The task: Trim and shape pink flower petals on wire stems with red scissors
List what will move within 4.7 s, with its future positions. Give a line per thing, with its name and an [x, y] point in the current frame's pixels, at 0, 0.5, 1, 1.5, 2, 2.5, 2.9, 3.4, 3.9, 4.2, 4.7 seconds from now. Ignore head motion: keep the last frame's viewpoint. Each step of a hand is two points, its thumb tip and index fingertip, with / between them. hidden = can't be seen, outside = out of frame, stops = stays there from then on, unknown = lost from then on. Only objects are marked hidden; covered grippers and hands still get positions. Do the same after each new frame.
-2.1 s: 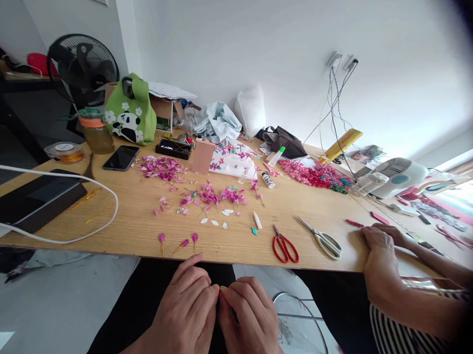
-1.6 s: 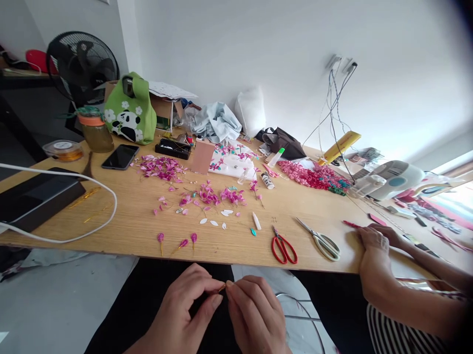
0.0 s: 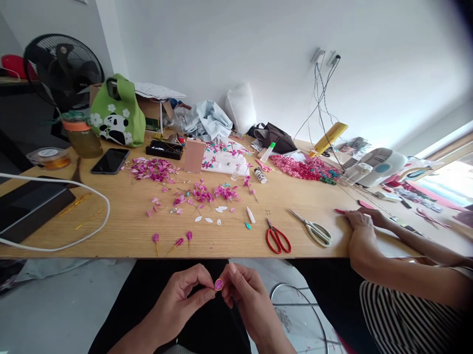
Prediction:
left hand: [217, 289]/[215, 299] [216, 286]/[215, 295] [216, 291]/[216, 302] [214, 281]/[215, 289] [215, 287]/[213, 296] [217, 294]/[215, 299] [217, 298]/[215, 304] [216, 298]/[214, 303] [219, 293]/[216, 304] [216, 291]/[217, 302] [212, 289]/[211, 300]
right hand: [228, 264]/[218, 291] [228, 265]/[222, 283] [221, 278]/[220, 291] [225, 268]/[217, 286] [219, 276]/[216, 292] [215, 284]/[219, 298] [214, 287]/[219, 302] [212, 289]/[217, 303] [216, 286]/[223, 305] [216, 283]/[221, 297] [223, 269]/[214, 290]

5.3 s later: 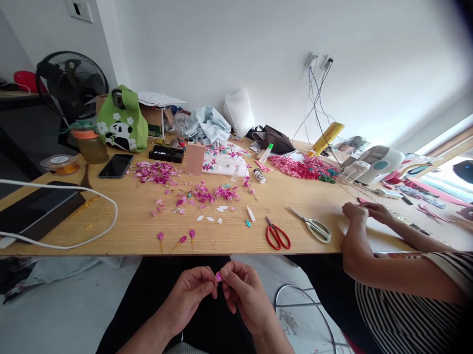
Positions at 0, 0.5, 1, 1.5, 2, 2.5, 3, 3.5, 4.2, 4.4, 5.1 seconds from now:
red-handled scissors: [276, 233] [276, 233] [276, 233] [276, 233] [276, 233] [276, 233] [276, 233] [274, 233] [271, 262] [268, 253] [271, 257]
pink petal on wire stem: [219, 277] [217, 274] [229, 231] [222, 230] stops
pink petal on wire stem: [192, 235] [192, 235] [192, 235] [192, 235] [200, 226] [226, 243] [235, 248] [245, 240] [242, 244] [242, 250] [246, 252]
left hand: [215, 282]/[216, 291] [214, 278]/[217, 286] [195, 256]/[197, 245] [190, 250]/[199, 250] [192, 236]/[197, 234] [209, 237]/[212, 238] [236, 246]/[234, 249] [243, 240]/[244, 241] [239, 246]/[239, 245] [239, 252]/[237, 253] [227, 249]/[233, 248]
right hand: [220, 268]/[222, 281] [218, 266]/[220, 280] [233, 229]/[230, 235] [226, 238]/[219, 238] [228, 236]/[225, 230] [232, 239]/[229, 251] [250, 245]/[244, 259] [284, 239]/[278, 241] [275, 267]/[263, 259] [258, 255]/[256, 252] [257, 251]/[260, 257]

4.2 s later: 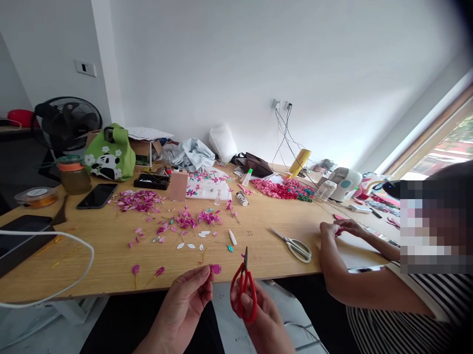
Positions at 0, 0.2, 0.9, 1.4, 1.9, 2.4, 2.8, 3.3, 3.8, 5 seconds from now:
red-handled scissors: [245, 285] [239, 275] [241, 279] [237, 281] [236, 282] [230, 295] [224, 329] stops
pink petal on wire stem: [215, 268] [215, 275] [219, 276] [217, 277] [215, 280] [202, 267] [202, 274] [202, 287] stops
left hand: [211, 270]/[212, 270] [211, 276]/[210, 278] [199, 274]/[207, 273] [205, 277]/[205, 285] [209, 280]/[206, 294] [194, 271]/[193, 280] [194, 275]/[192, 276] [196, 282]/[191, 289] [199, 282]/[189, 293] [200, 280]/[193, 291]
right hand: [246, 290]/[238, 284] [228, 278]/[229, 275] [226, 273]/[232, 280] [224, 275]/[229, 282] [222, 278]/[228, 285] [230, 284]/[223, 298] [227, 322]/[213, 339] [213, 340]/[221, 344] [212, 334]/[223, 342] [211, 338]/[226, 336]

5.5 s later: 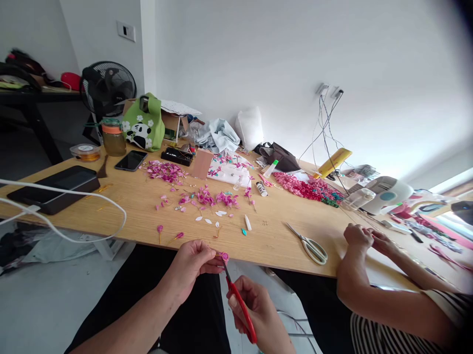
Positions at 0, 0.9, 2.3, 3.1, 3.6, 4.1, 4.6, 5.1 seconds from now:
red-handled scissors: [236, 297] [235, 297] [235, 297] [235, 297] [239, 306] [237, 312] [216, 294] [212, 292]
pink petal on wire stem: [222, 257] [224, 256] [224, 256] [223, 256] [222, 265] [217, 275] [214, 252] [213, 251]
left hand: [220, 250]/[212, 258] [220, 251]/[213, 258] [220, 249]/[213, 257] [219, 250]/[213, 258] [219, 250]/[221, 263] [222, 271]/[215, 276] [215, 250]/[212, 256] [214, 247]/[211, 253]
right hand: [224, 294]/[234, 303] [227, 289]/[231, 303] [224, 291]/[233, 302] [220, 295]/[235, 304] [228, 313]/[242, 313] [227, 327]/[243, 320] [212, 288]/[209, 293] [212, 284]/[205, 289]

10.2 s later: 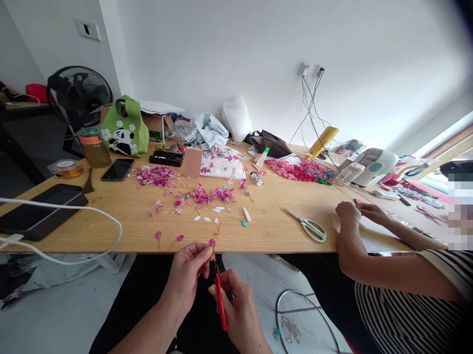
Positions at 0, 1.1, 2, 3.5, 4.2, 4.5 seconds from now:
red-handled scissors: [220, 290] [237, 260] [231, 277] [225, 292] [222, 294] [222, 295]
pink petal on wire stem: [212, 244] [221, 253] [220, 251] [218, 254] stops
left hand: [216, 247]/[212, 257] [224, 255]/[220, 266] [221, 254]/[217, 265] [219, 250]/[216, 259] stops
right hand: [210, 283]/[216, 292] [226, 257]/[232, 257] [229, 264]/[222, 278] [217, 278]/[218, 291] [220, 276]/[213, 292] [217, 278]/[213, 293]

